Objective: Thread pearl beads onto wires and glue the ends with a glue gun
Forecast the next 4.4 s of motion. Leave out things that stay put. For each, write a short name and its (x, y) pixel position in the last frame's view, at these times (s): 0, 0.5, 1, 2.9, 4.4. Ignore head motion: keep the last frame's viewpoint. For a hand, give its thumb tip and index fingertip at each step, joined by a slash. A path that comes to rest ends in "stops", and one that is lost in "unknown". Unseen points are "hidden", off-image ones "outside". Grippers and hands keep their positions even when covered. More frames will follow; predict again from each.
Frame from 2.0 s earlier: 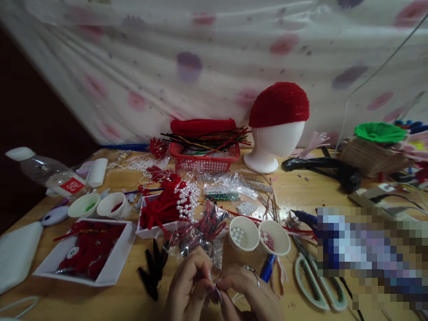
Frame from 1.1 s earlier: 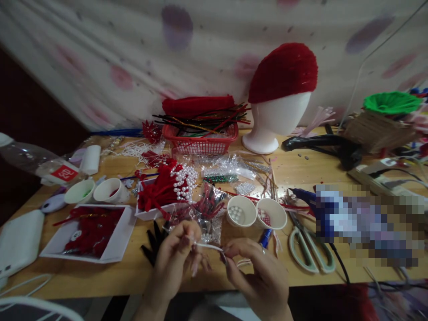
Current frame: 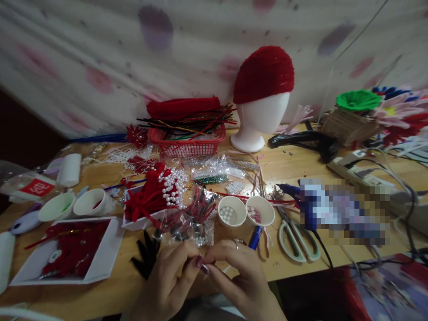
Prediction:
thin white beading wire: (202, 264) (206, 260) (208, 264) (203, 256) (192, 257)
left hand: (197, 255)/(198, 271) (198, 246)/(199, 266) (204, 245)/(200, 270) (198, 238)/(198, 254) (173, 223)/(163, 245)
right hand: (204, 263)/(201, 269) (208, 260)/(203, 260) (203, 269)/(207, 268) (210, 259)/(204, 258) (209, 281)/(211, 285)

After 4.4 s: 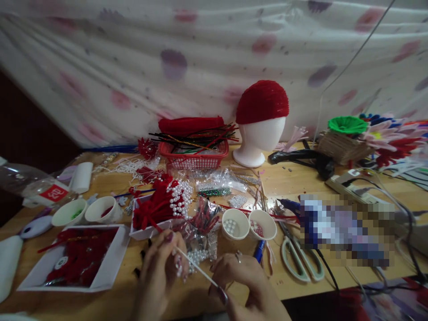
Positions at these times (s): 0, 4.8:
right hand: (213, 293)/(215, 298) outside/(186, 319)

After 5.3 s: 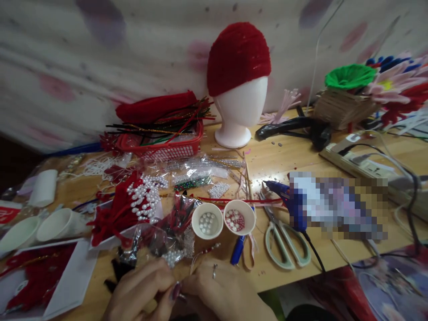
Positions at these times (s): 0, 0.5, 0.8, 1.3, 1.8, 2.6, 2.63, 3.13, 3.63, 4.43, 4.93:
thin white beading wire: (182, 297) hidden hidden hidden (165, 305) (195, 271) (196, 271) hidden hidden hidden (199, 292)
clear bag of small crystal beads: (181, 232) (181, 232) (181, 232) (181, 232) (181, 232) (181, 232) (181, 232) (180, 232) (171, 268) (165, 279) (179, 271)
clear bag of white pearl beads: (170, 253) (170, 253) (170, 253) (170, 253) (165, 256) (120, 268) stops
right hand: (181, 288)/(181, 295) (194, 267)/(191, 273) (192, 286)/(183, 283) (160, 311)/outside (186, 302)/(174, 313) (203, 269)/(194, 273) (203, 267)/(195, 271) (197, 263)/(186, 268) (192, 290)/(177, 296) (192, 293)/(177, 293) (204, 288)/(191, 283)

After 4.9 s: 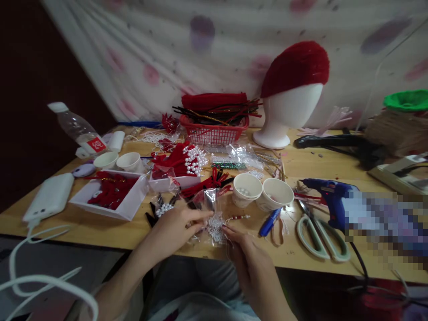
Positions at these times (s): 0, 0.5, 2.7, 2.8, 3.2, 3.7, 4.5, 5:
thin white beading wire: (229, 244) (231, 246) (206, 230) (205, 230) (206, 228) stops
clear bag of small crystal beads: (213, 223) (215, 222) (207, 198) stops
left hand: (199, 223)/(213, 215) (205, 212)/(213, 216) (198, 211)/(201, 220) (197, 213)/(204, 223) (200, 213)/(205, 225) (204, 216)/(204, 226) (203, 218)/(205, 228) (206, 215)/(206, 227)
right hand: (233, 243)/(222, 235) (248, 242)/(239, 236) unknown

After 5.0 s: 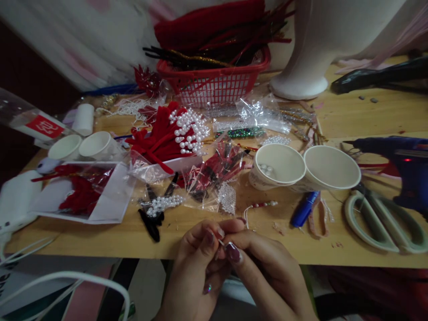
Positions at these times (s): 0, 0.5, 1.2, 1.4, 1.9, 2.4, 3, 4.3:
thin white beading wire: (222, 243) (226, 244) (226, 242) (226, 242) (229, 246) (231, 257) (250, 220) hidden
left hand: (219, 229)/(220, 236) (222, 231)/(223, 240) (223, 233)/(222, 240) (224, 228)/(224, 237) (225, 236)/(227, 241) (231, 249)/(225, 258) (189, 170)/(196, 167) (184, 178)/(196, 186)
right hand: (226, 253)/(215, 260) (228, 254)/(217, 265) (233, 257)/(223, 250) (235, 253)/(225, 250) (243, 254)/(232, 255) (237, 263)/(230, 266) (261, 230)/(252, 230) (239, 244)/(221, 229)

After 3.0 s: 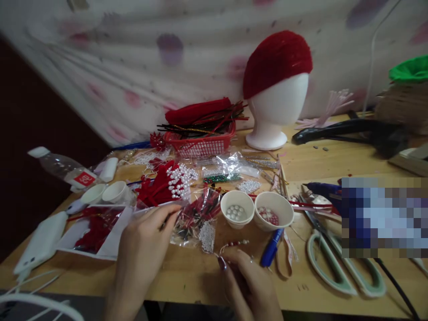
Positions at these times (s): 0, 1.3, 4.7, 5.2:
clear bag of small crystal beads: (198, 226) (196, 229) hidden (193, 208)
left hand: (173, 212)/(180, 209) (171, 218)/(181, 224) unknown
right hand: (226, 265)/(217, 264) (220, 288)/(202, 268) outside unknown

